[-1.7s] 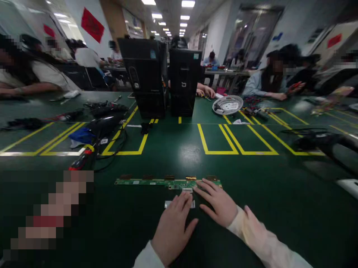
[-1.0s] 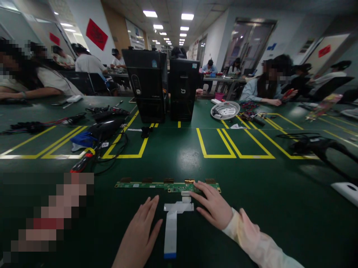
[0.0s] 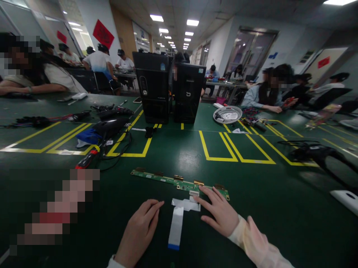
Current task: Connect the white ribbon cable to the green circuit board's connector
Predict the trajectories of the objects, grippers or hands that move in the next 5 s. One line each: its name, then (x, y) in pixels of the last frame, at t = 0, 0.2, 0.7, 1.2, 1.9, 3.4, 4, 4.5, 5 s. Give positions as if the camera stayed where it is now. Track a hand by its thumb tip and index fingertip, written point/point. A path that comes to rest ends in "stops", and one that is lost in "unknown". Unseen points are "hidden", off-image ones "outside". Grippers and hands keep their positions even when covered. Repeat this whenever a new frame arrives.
long green circuit board: (178, 183) (198, 182) (258, 189) (299, 192) (304, 189) hidden (301, 187) stops
white ribbon cable: (178, 217) (194, 210) (241, 194) (275, 184) (280, 180) hidden (243, 188) (163, 215) (167, 208)
left hand: (156, 213)/(163, 202) (160, 213)/(168, 205) (159, 214)/(168, 205) (160, 215)/(168, 206) (161, 213)/(168, 207) (161, 214)/(168, 206) (162, 214)/(170, 207) (162, 215)/(170, 207) (162, 218)/(172, 208)
right hand: (202, 218)/(194, 197) (217, 221)/(211, 197) (261, 218)/(264, 203) (289, 199)/(299, 199) (295, 194)/(302, 195) unknown

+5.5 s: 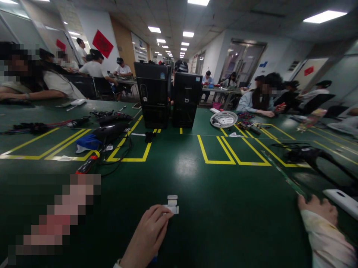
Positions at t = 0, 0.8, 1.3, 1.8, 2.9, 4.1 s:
long green circuit board: (276, 186) (259, 186) (224, 185) (227, 184) (172, 189) (172, 186)
white ribbon cable: (170, 211) (172, 211) (172, 211) (172, 211) (173, 212) (180, 213)
left hand: (165, 224)/(176, 213) (164, 223)/(175, 212) (163, 223)/(173, 213) (164, 222)/(174, 214) (164, 221)/(174, 207) (179, 222)/(183, 205)

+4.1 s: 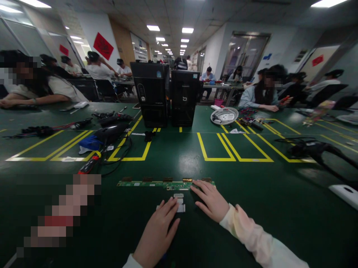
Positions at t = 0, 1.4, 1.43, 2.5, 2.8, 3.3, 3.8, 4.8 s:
white ribbon cable: (178, 211) (169, 207) (169, 207) (168, 206) (174, 215) (172, 215) (167, 205) (169, 206)
left hand: (177, 220)/(181, 203) (191, 218)/(190, 199) (191, 218)/(190, 199) (189, 219)/(190, 199) (186, 217)/(191, 198) (186, 221)/(190, 197) (195, 240)/(190, 197) (190, 227)/(189, 203)

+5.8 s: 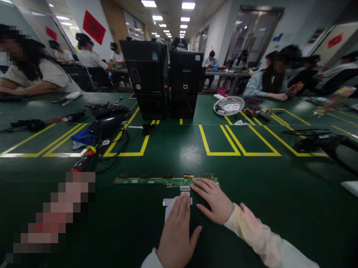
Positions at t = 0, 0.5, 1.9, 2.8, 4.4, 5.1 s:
long green circuit board: (167, 181) hidden (167, 182) (164, 185) (305, 181) (307, 180)
white ribbon cable: (169, 210) (168, 210) (172, 207) (171, 215) (280, 174) (282, 173)
left hand: (198, 225)/(191, 200) (199, 221)/(191, 197) (192, 213)/(189, 194) (148, 209)/(150, 192) stops

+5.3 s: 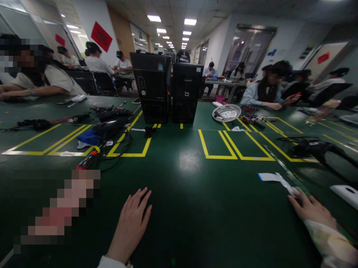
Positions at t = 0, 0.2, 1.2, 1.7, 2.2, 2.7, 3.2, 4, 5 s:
long green circuit board: (298, 182) (298, 182) (297, 182) (296, 182) (297, 183) (298, 185) (298, 185) (298, 185) (186, 177)
white ribbon cable: (276, 177) (276, 176) (276, 178) (276, 178) (278, 187) (270, 186) (174, 214) (163, 220) (163, 220)
right hand: (291, 192)/(296, 192) (291, 193)/(294, 191) (292, 193)/(298, 193) (291, 192)/(294, 190) (291, 194)/(295, 192) (278, 195)/(276, 187) (188, 221)/(179, 204) (292, 187)/(301, 187) (202, 194)/(198, 178)

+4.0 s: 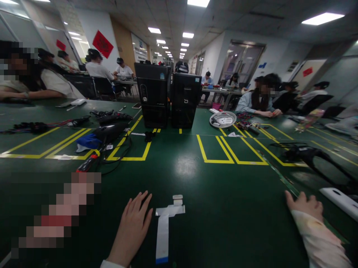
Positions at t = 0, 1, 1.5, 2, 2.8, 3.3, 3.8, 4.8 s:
long green circuit board: (291, 188) (186, 180) (175, 182) (174, 182) (170, 184) stops
white ribbon cable: (164, 223) (164, 223) (164, 223) (168, 218) (169, 211) stops
left hand: (151, 210)/(151, 195) (151, 209)/(151, 195) (156, 210)/(157, 196) (180, 218)/(184, 204) (189, 222)/(191, 204) stops
right hand: (285, 190)/(294, 190) (202, 198)/(198, 181) (192, 203)/(187, 185) (202, 198)/(197, 186) (198, 206)/(192, 191) (198, 209)/(191, 192) stops

